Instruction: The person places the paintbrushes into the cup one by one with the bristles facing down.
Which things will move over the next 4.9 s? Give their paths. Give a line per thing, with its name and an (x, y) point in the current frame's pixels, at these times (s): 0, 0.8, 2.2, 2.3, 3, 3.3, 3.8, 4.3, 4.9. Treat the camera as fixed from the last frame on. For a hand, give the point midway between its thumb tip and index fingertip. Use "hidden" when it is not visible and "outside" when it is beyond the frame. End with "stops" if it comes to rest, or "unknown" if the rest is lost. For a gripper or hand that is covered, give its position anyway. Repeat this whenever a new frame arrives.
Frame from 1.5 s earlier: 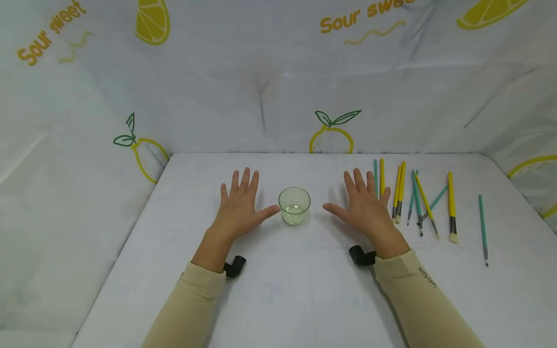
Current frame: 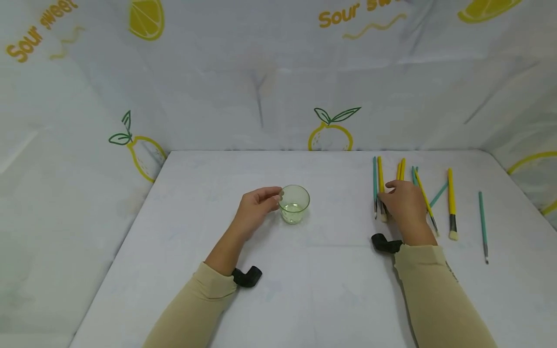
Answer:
yellow flat paintbrush: (381, 189) (382, 175) (340, 156) (336, 150) (298, 176) stops
right hand: (392, 192) (394, 178) (342, 159) (335, 155) (302, 177) (300, 179) (300, 181) (303, 178) (370, 173)

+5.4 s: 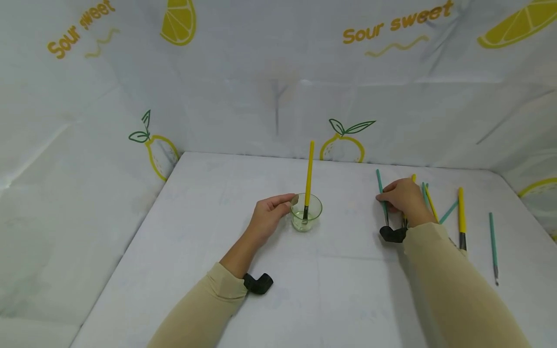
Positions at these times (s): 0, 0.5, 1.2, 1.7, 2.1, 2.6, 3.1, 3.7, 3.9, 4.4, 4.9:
thin teal paintbrush: (383, 200) (384, 199) (369, 183) (355, 167) (337, 169) (310, 184) (307, 185) stops
right hand: (389, 197) (390, 195) (374, 173) (356, 168) (338, 174) (312, 189) (311, 193) (311, 194) (312, 194) (315, 194) (368, 183)

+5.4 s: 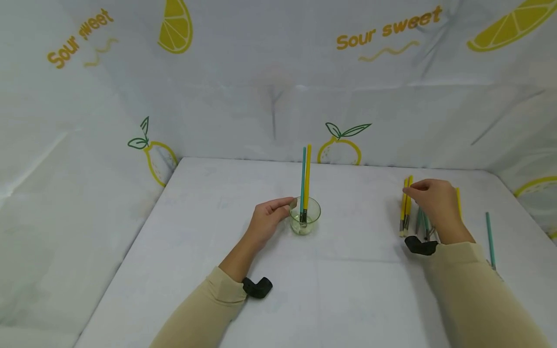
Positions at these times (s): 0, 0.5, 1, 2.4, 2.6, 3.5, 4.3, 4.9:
thin teal paintbrush: (426, 219) (425, 214) (421, 216) (373, 185) (362, 182) (327, 171) (312, 187) (311, 186)
right hand: (415, 190) (432, 203) (428, 206) (378, 172) (368, 170) (333, 164) (316, 180) (315, 181)

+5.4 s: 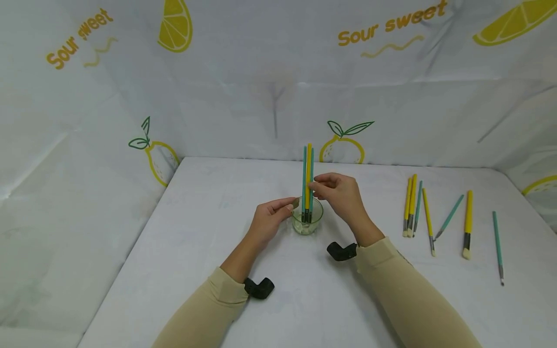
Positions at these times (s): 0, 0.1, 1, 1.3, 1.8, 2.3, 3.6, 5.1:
thin yellow paintbrush: (429, 221) (429, 221) (429, 221) (429, 221) (430, 222) (429, 221) (427, 196) (343, 167)
right hand: (318, 182) (323, 182) (432, 184) (440, 202) (437, 218) (436, 218) (430, 188) (345, 170)

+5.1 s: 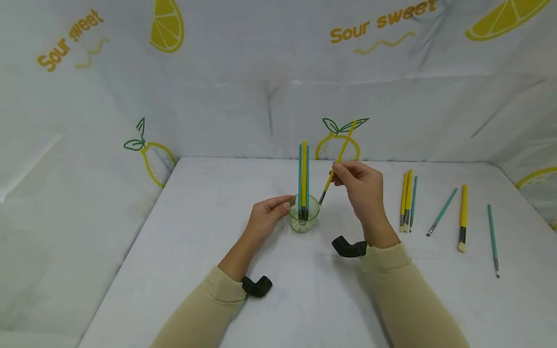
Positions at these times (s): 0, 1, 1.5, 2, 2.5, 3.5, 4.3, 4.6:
thin yellow paintbrush: (337, 164) (311, 185) stops
fine-tipped teal paintbrush: (413, 204) (413, 204) (413, 204) (413, 204) (413, 204) (413, 204) (414, 198) (412, 189)
right hand: (340, 167) (315, 185) (315, 187) (347, 172) (414, 177) (420, 204) (423, 197) (418, 188)

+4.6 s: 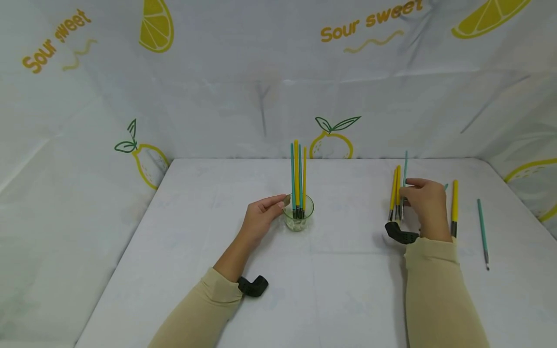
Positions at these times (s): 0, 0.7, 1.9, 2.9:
fine-tipped teal paintbrush: (404, 186) (353, 163) (313, 177) (305, 187)
right hand: (410, 184) (357, 172) (316, 183) (310, 193)

